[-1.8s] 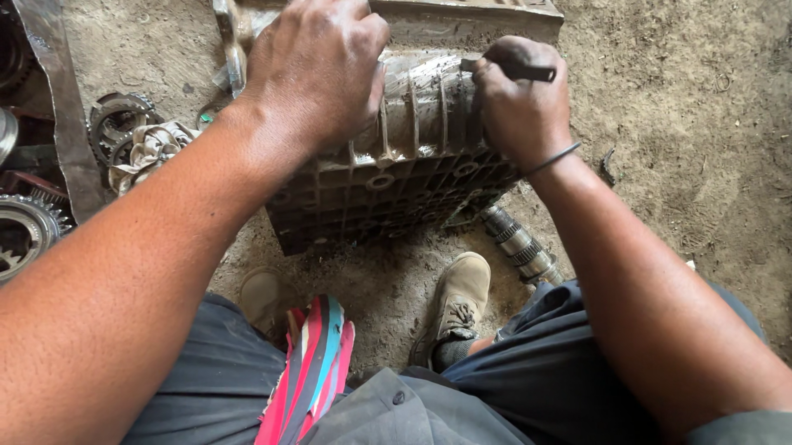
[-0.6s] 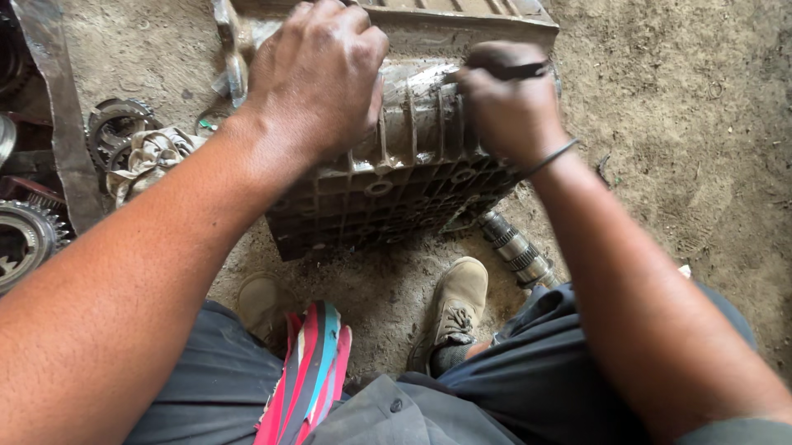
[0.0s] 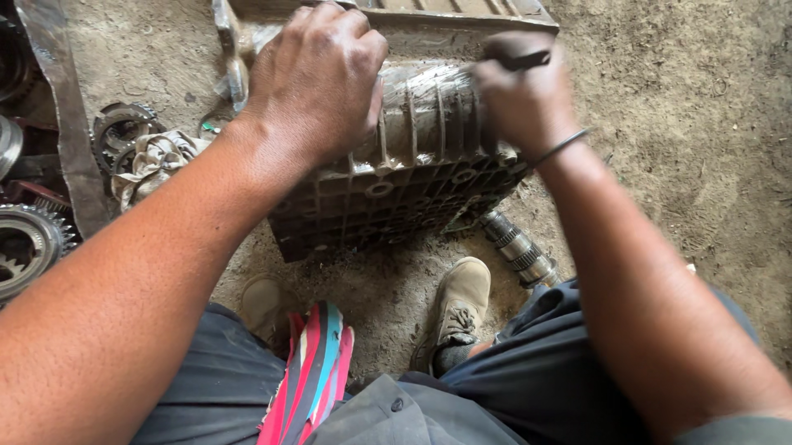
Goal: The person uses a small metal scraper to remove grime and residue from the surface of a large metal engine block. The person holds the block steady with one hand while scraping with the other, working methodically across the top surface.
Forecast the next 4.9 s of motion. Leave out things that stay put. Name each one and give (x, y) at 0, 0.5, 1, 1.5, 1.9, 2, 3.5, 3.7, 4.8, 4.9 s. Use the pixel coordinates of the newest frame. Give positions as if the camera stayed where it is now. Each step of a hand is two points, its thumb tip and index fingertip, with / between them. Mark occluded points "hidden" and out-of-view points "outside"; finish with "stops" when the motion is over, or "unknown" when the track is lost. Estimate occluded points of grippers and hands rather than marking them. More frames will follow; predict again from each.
thin dark metal scraper blade: (510, 63) (533, 40) (452, 88) (523, 42) (547, 31) (518, 50) (532, 57) (530, 66) (565, 54) (507, 69)
left hand: (360, 66)/(355, 60) (359, 61)/(359, 58) (360, 63)/(358, 54) (373, 74)/(365, 58) (373, 79)/(362, 66) (373, 79)/(363, 61) (368, 73)/(362, 64) (359, 68)/(360, 64) (371, 87)/(359, 75) (363, 84)/(354, 77)
right hand: (487, 59)/(473, 71) (505, 55)/(486, 57) (446, 84)/(443, 93) (484, 56)/(473, 56) (500, 52)/(488, 63) (489, 59)/(482, 76) (500, 67)/(487, 75) (509, 73)/(507, 88) (532, 65)/(521, 72) (488, 84)/(478, 91)

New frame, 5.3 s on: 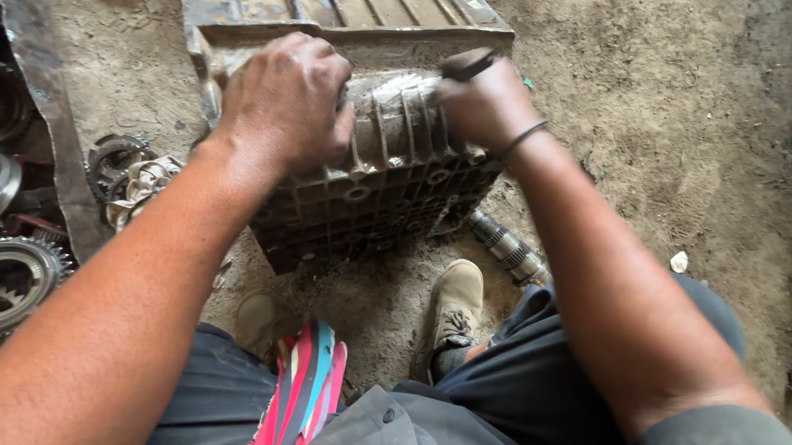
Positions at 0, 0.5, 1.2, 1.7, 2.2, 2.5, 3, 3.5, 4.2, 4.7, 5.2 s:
thin dark metal scraper blade: (465, 72) (526, 35) (474, 60) (542, 37) (495, 56) (553, 40) (530, 46) (559, 43) (517, 39) (475, 68) (486, 98)
left hand: (335, 100)/(326, 90) (334, 100)/(326, 97) (340, 108)/(323, 104) (338, 110)/(321, 111) (329, 93)/(327, 108) (339, 92)/(336, 93) (336, 90)/(335, 89) (337, 91)/(337, 79) (332, 93)/(331, 92) (334, 98)/(330, 100) (326, 105)/(322, 103)
right hand: (457, 79)/(454, 73) (487, 60)/(483, 73) (464, 80)/(454, 85) (494, 53)/(493, 76) (493, 64)/(481, 58) (505, 55)/(505, 63) (516, 48)/(505, 52) (529, 52)/(517, 55) (476, 56)/(478, 64) (458, 88)/(456, 89) (461, 96)/(466, 121)

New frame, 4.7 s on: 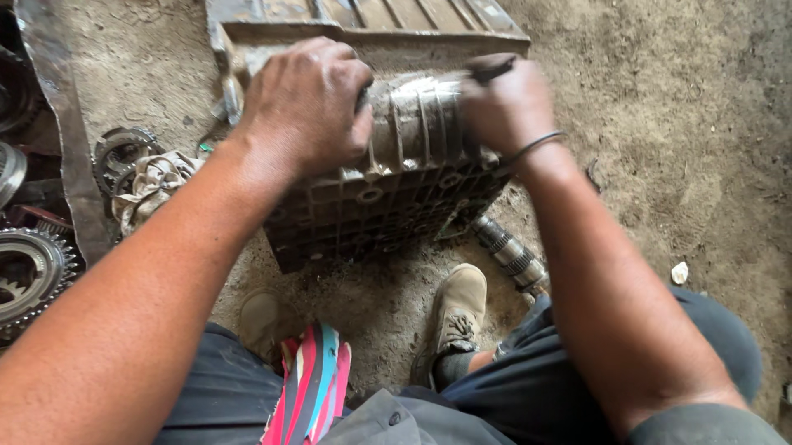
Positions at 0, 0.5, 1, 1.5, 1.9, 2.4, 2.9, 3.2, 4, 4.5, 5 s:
thin dark metal scraper blade: (488, 74) (497, 105) (507, 114) (487, 112) (481, 68) (485, 61) (480, 60) (475, 60) (463, 140) (453, 154) (477, 109)
left hand: (349, 99)/(345, 101) (341, 106)/(336, 103) (347, 111)/(341, 109) (382, 112)/(378, 100) (408, 121)/(401, 117) (369, 78)/(359, 52) (370, 84)/(355, 58) (369, 85)/(352, 60) (365, 86)/(353, 59) (367, 92)/(348, 63) (365, 99)/(344, 62)
right hand: (470, 93)/(468, 94) (473, 102)/(476, 126) (462, 104)/(475, 120) (432, 122)/(436, 130) (450, 76)/(444, 85) (458, 67)/(456, 72) (455, 77)/(458, 85) (453, 68)/(456, 83) (442, 117)/(445, 136) (439, 117)/(448, 140) (452, 104)/(448, 123)

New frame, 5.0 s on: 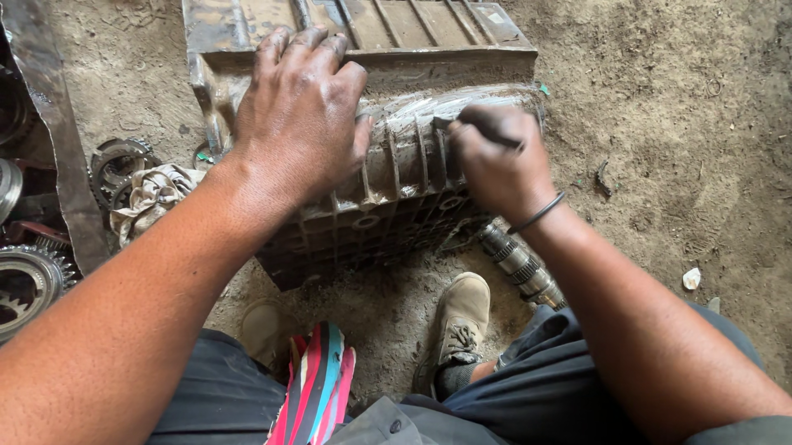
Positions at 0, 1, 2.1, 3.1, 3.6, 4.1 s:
thin dark metal scraper blade: (479, 132) (487, 158) (478, 155) (475, 141) (441, 157) (445, 171)
left hand: (363, 121)/(342, 83) (363, 116)/(346, 77) (360, 115)/(348, 76) (363, 109)/(349, 74) (343, 91)/(349, 80) (332, 93)/(351, 80)
right hand: (453, 127)/(449, 145) (457, 155)/(475, 171) (451, 151)/(465, 167) (444, 136)/(458, 146) (414, 147)/(428, 168) (408, 166)/(419, 170)

